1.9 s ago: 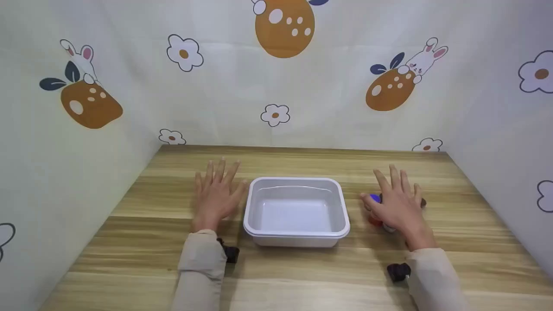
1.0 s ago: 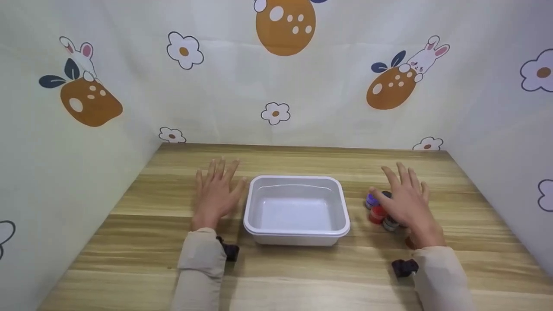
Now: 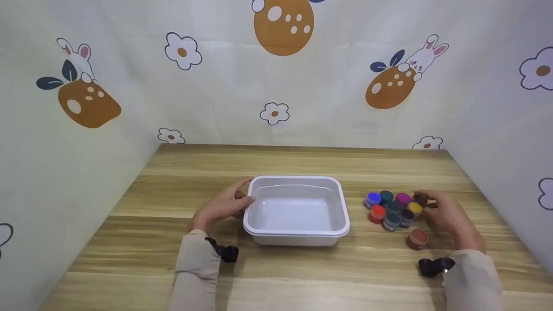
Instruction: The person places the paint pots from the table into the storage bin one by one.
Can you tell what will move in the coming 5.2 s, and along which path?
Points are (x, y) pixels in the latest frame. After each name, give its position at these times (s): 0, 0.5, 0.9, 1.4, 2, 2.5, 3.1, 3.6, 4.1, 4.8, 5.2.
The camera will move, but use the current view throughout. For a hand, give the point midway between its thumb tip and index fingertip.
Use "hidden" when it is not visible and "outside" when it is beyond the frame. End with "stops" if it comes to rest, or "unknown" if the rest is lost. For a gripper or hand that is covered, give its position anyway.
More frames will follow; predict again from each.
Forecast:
dark brown paint pot: (420, 200) (423, 202) (429, 193) (357, 184) (286, 200) (264, 203) stops
right hand: (415, 204) (418, 204) (425, 193) (356, 186) (282, 202) (263, 206) (261, 209) (283, 197) (362, 187) (410, 210) (410, 211)

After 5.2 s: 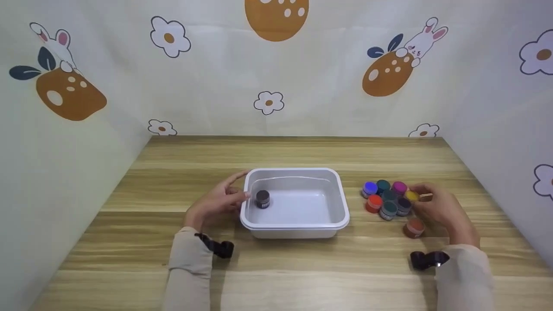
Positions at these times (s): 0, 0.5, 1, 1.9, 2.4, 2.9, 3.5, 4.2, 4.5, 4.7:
yellow paint pot: (411, 197) (419, 189) (366, 172) (283, 193) (280, 195) stops
right hand: (407, 200) (412, 189) (362, 173) (279, 196) (278, 201) (276, 204) (309, 175) (392, 185) stops

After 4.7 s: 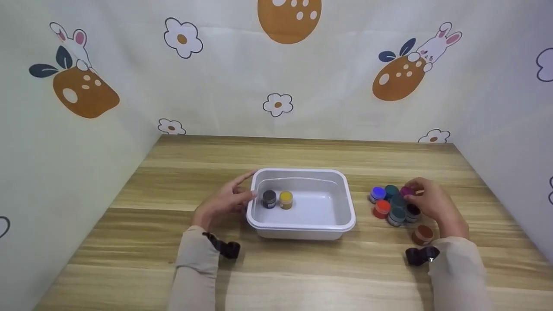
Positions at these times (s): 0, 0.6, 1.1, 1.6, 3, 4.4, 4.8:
magenta paint pot: (407, 193) (407, 178) (342, 172) (305, 191) (302, 199) stops
black paint pot: (412, 213) (412, 213) (412, 213) (412, 213) (412, 213) (411, 210) (415, 198)
right hand: (401, 195) (400, 180) (338, 175) (299, 194) (315, 181) (405, 212) (409, 196)

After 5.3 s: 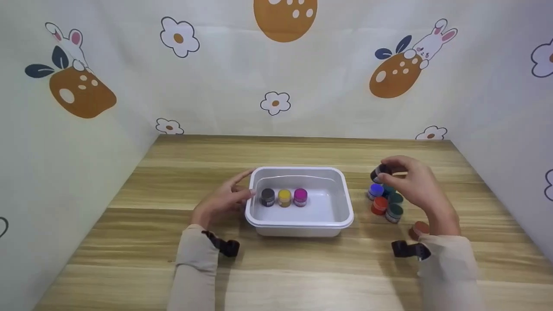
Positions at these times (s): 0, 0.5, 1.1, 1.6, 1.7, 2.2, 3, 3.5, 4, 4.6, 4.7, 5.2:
black paint pot: (380, 174) (324, 179) (317, 191) (312, 197) stops
rust orange paint pot: (420, 230) (420, 230) (420, 230) (420, 230) (420, 230) (420, 230) (420, 230) (419, 230) (413, 225) (374, 196) (364, 194) (311, 193)
right hand: (375, 172) (320, 180) (312, 194) (308, 199) (307, 194) (354, 164) (413, 222) (413, 231) (407, 222) (370, 198) (361, 195) (304, 200)

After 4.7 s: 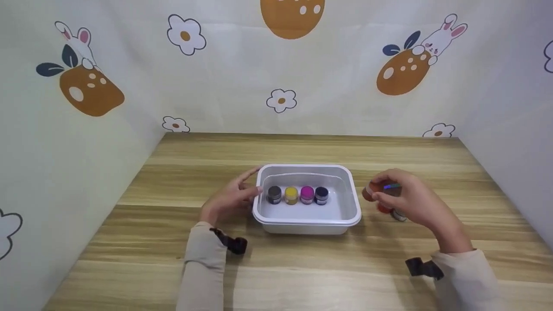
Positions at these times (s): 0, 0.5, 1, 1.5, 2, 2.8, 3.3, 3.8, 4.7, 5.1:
rust orange paint pot: (372, 192) (318, 190) (279, 201) (275, 205) stops
dark green paint pot: (398, 215) (398, 215) (398, 215) (398, 215) (398, 215) (398, 215) (401, 210) (405, 205) (309, 196) (294, 206)
right hand: (368, 193) (311, 197) (273, 206) (269, 209) (300, 191) (395, 203) (396, 210) (398, 206) (303, 199) (289, 209)

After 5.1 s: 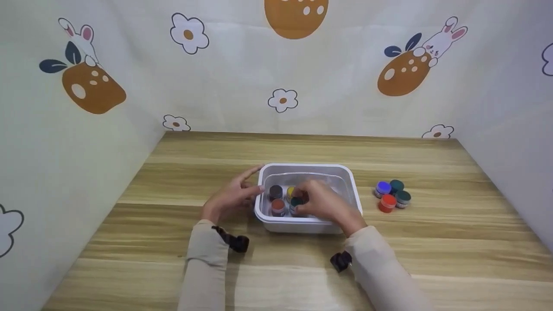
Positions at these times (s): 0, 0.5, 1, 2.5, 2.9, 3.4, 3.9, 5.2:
red paint pot: (387, 203) (387, 203) (387, 203) (388, 203) (388, 196) (353, 181) (316, 197) (306, 205)
right hand: (291, 208) (285, 210) (289, 205) (380, 202) (382, 196) (349, 183) (310, 199) (306, 201)

